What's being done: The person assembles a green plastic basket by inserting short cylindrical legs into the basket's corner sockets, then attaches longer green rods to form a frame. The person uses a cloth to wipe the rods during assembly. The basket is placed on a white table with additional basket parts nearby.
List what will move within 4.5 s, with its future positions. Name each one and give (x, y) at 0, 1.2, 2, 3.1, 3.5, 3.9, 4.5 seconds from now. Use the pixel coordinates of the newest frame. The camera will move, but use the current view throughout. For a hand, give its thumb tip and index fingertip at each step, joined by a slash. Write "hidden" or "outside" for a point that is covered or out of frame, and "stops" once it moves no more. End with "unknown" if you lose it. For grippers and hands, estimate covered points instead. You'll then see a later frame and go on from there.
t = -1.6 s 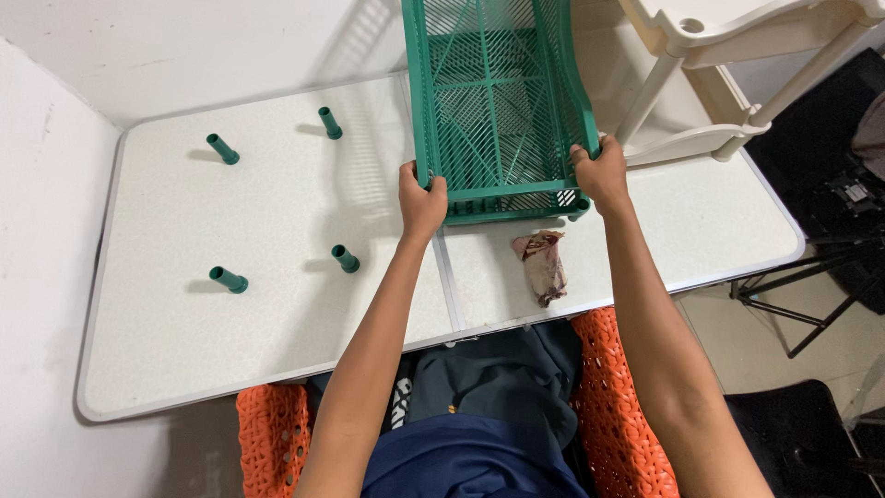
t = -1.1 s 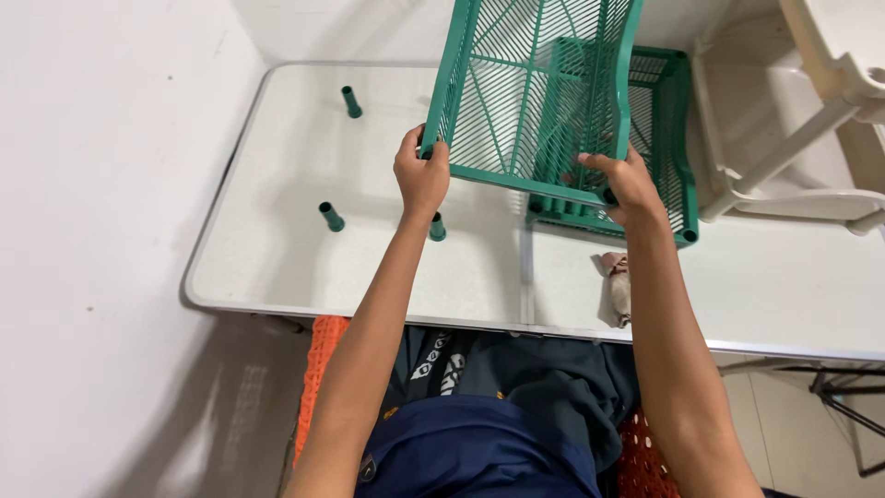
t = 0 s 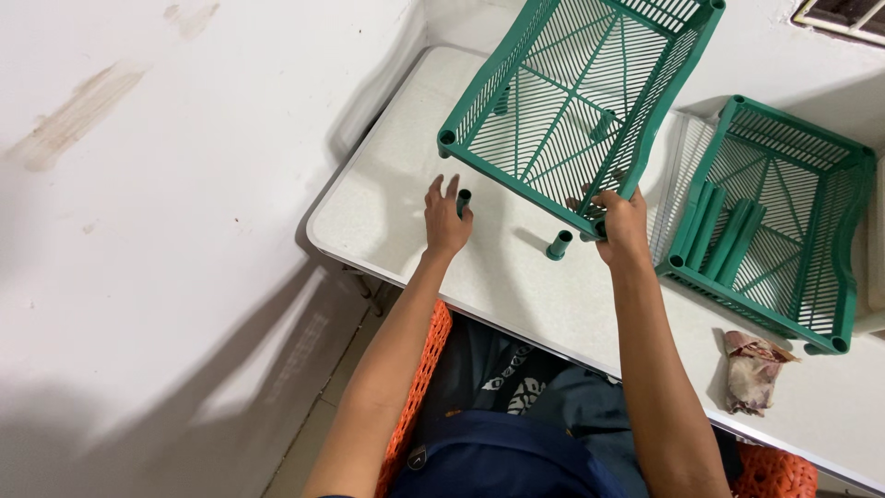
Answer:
green slotted plastic basket: (575, 91) (577, 108) (585, 118) (592, 131) (592, 131) (585, 127) (579, 130)
short green plastic leg: (462, 203) (465, 186) (460, 189) (459, 189) (463, 190) (464, 203) (464, 204)
left hand: (464, 210)/(455, 177) (475, 191)/(466, 169) (473, 190)/(468, 179) (470, 192)/(462, 170) (448, 169)/(465, 178) (450, 172)/(468, 178) (458, 172)/(466, 191)
right hand: (600, 197)/(599, 177) (603, 206)/(605, 187) (621, 218)/(619, 201) (626, 225)/(629, 205) (624, 225)/(624, 205) (622, 223)/(622, 203) (616, 222)/(615, 205)

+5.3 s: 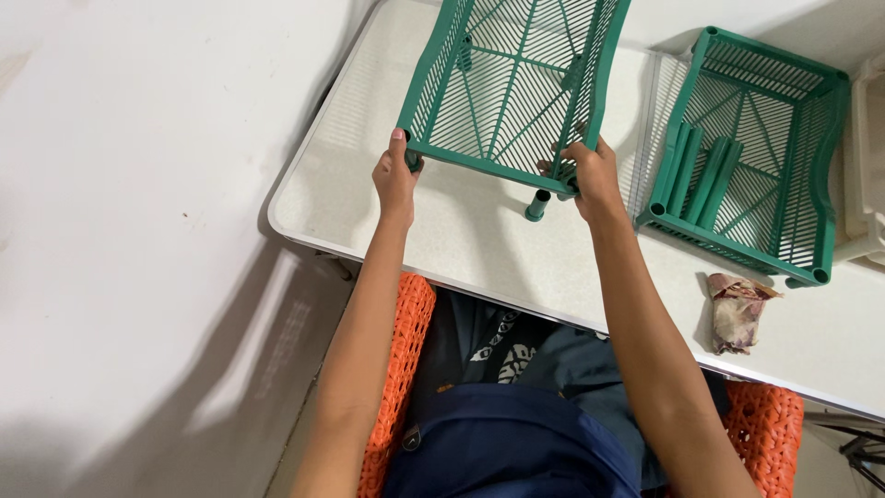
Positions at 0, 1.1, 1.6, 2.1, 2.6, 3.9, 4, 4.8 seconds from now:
green slotted plastic basket: (517, 59) (502, 65) (501, 71) (499, 73) (498, 76) (500, 90) (497, 96) (500, 119)
short green plastic leg: (413, 160) (402, 166) (402, 168) (401, 174) (401, 175) (393, 186) (391, 192) (396, 210)
left hand: (397, 133)/(411, 152) (388, 142)/(402, 149) (387, 145)/(401, 153) (388, 150)/(399, 156) (388, 155)/(397, 169) (372, 157)/(390, 160) (369, 162)/(389, 165) (373, 183)/(396, 195)
right hand: (568, 152)/(563, 137) (546, 159)/(544, 143) (545, 163)/(540, 149) (544, 165)/(540, 149) (542, 164)/(537, 152) (538, 181)/(536, 172) (534, 184)/(534, 175) (545, 202)/(543, 191)

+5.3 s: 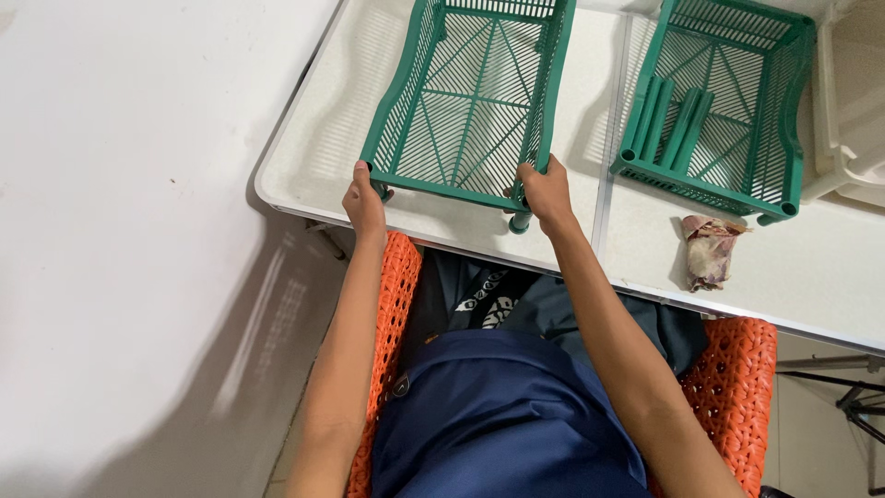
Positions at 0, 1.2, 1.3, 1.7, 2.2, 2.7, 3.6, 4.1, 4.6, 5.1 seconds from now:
short green plastic leg: (382, 191) (398, 200) (398, 200) (394, 195) (396, 186) (401, 188) (393, 199) stops
left hand: (360, 161)/(381, 183) (367, 166)/(379, 195) (368, 166)/(380, 193) (374, 163)/(387, 177) (370, 162)/(385, 180) (370, 163)/(384, 179) (384, 149)/(378, 138) (384, 146)/(378, 134) (384, 144)/(379, 134) (443, 153)/(444, 148)

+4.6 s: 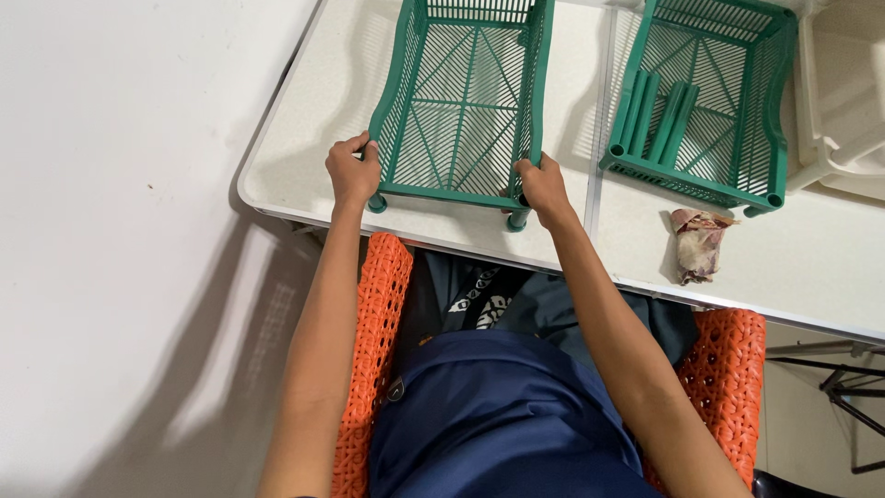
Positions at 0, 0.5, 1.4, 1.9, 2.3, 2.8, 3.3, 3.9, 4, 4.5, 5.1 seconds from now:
green slotted plastic basket: (463, 101) (457, 102) (446, 103) (447, 104) (449, 101) (442, 92) (459, 71) (450, 69) (450, 70) (454, 85) (436, 85)
short green plastic leg: (376, 202) (376, 202) (376, 202) (376, 202) (376, 202) (334, 114) (337, 53) (324, 24) (323, 23) hidden hidden
short green plastic leg: (516, 220) (516, 220) (516, 220) (516, 220) (516, 220) (440, 186) (426, 147) (395, 135) (389, 133) (365, 122) (353, 89)
short green plastic leg: hidden hidden hidden hidden hidden (547, 52) (567, 44) (560, 46) (560, 47) (579, 113) (553, 146)
left hand: (371, 145)/(366, 135) (430, 151)/(431, 147) (412, 146)/(410, 151) (418, 148)/(416, 153) (447, 169)/(446, 171) (420, 168)/(422, 172) (447, 130)/(438, 155) (449, 138)/(438, 160) (448, 140)/(436, 156) (429, 135)/(421, 145) (440, 130)/(431, 142)
right hand: (520, 163)/(515, 165) (511, 157)/(509, 160) (495, 157)/(495, 161) (499, 158)/(496, 162) (498, 158)/(498, 162) (477, 143)/(475, 161) (479, 126)/(474, 142) (455, 131)/(447, 146) (457, 129)/(451, 147) (501, 119)/(489, 141) (584, 45)/(589, 55)

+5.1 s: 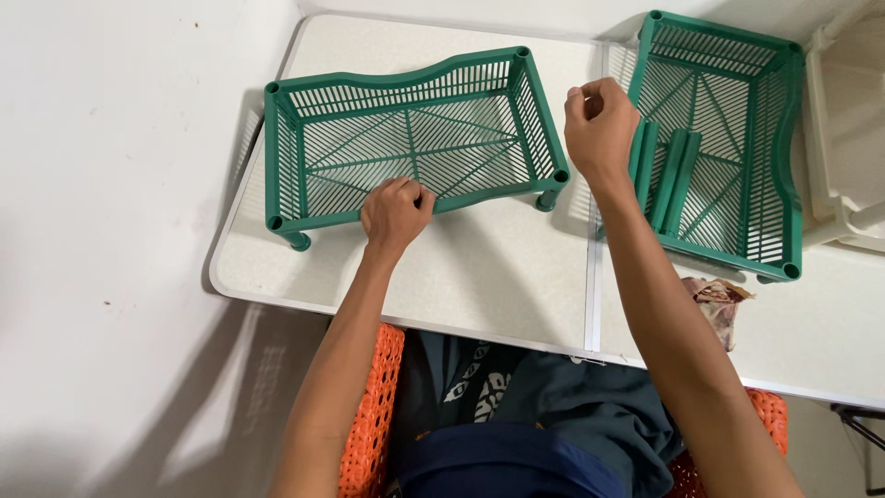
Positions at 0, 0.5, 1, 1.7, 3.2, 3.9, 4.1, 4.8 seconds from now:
green slotted plastic basket: (413, 141) (410, 143) (408, 139) (410, 139) (413, 134) (417, 134) (421, 134) (446, 103)
short green plastic leg: (297, 241) (295, 237) (285, 216) (276, 149) (288, 119) (294, 112) (306, 106) hidden
short green plastic leg: hidden hidden hidden (551, 159) (549, 174) (548, 184) (549, 193) (524, 224)
short green plastic leg: (548, 199) (543, 203) (535, 212) (475, 265) (450, 274) (442, 272) (434, 271) hidden
left hand: (421, 188)/(413, 202) (419, 189)/(411, 206) (445, 196)/(441, 199) (437, 205)/(438, 203) (408, 201)/(409, 211) (398, 196)/(405, 201) (384, 197)/(387, 179) (365, 214)/(363, 193)
right hand: (574, 91)/(581, 100) (534, 157)/(543, 164) (535, 155)/(542, 162) (493, 203)/(510, 210) (525, 155)/(539, 157) (522, 150)/(541, 163) (525, 148)/(542, 165) (532, 164)/(528, 179)

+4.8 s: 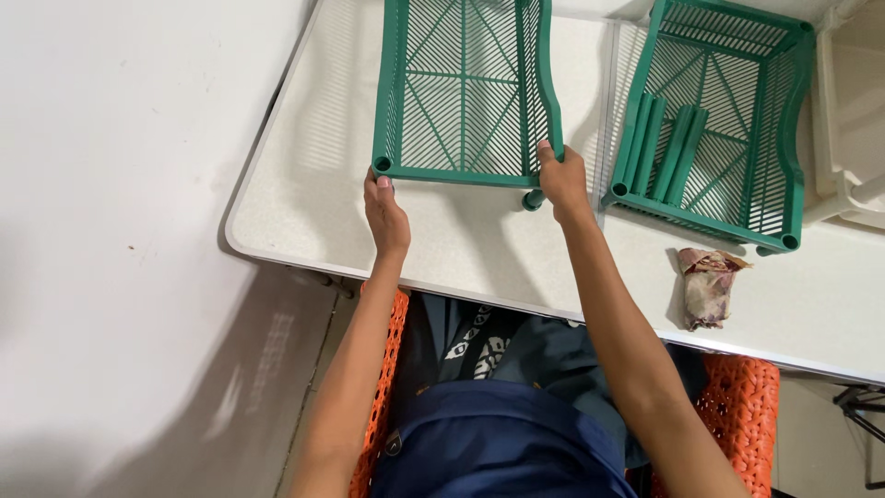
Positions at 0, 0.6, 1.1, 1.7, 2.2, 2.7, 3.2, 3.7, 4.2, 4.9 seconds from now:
green slotted plastic basket: (465, 76) (472, 95) (446, 83) (427, 102) (429, 94) (456, 91) (496, 90) (505, 90) (508, 98) (516, 100)
short green plastic leg: (534, 199) (532, 212) (511, 206) (504, 219) (521, 207) (540, 208) (564, 211) (567, 211) (566, 218) (570, 225)
short green plastic leg: hidden hidden (370, 195) (349, 213) (363, 215) (386, 210) (418, 199) hidden hidden (427, 205)
left hand: (380, 180)/(379, 162) (381, 168)/(398, 179) (343, 164)/(370, 177) (328, 170)/(350, 193) (341, 178)/(367, 193) (370, 180)/(394, 191) (412, 167)/(430, 186) (410, 161)/(425, 192) (415, 168)/(427, 189) (583, 180)/(595, 172)
right hand: (545, 142)/(539, 158) (536, 167)/(535, 174) (506, 169)/(510, 164) (499, 192)/(501, 183) (519, 168)/(512, 172) (551, 171)/(529, 180) (587, 173)/(556, 184) (589, 175)/(558, 191) (586, 182)/(565, 196) (622, 197)/(612, 196)

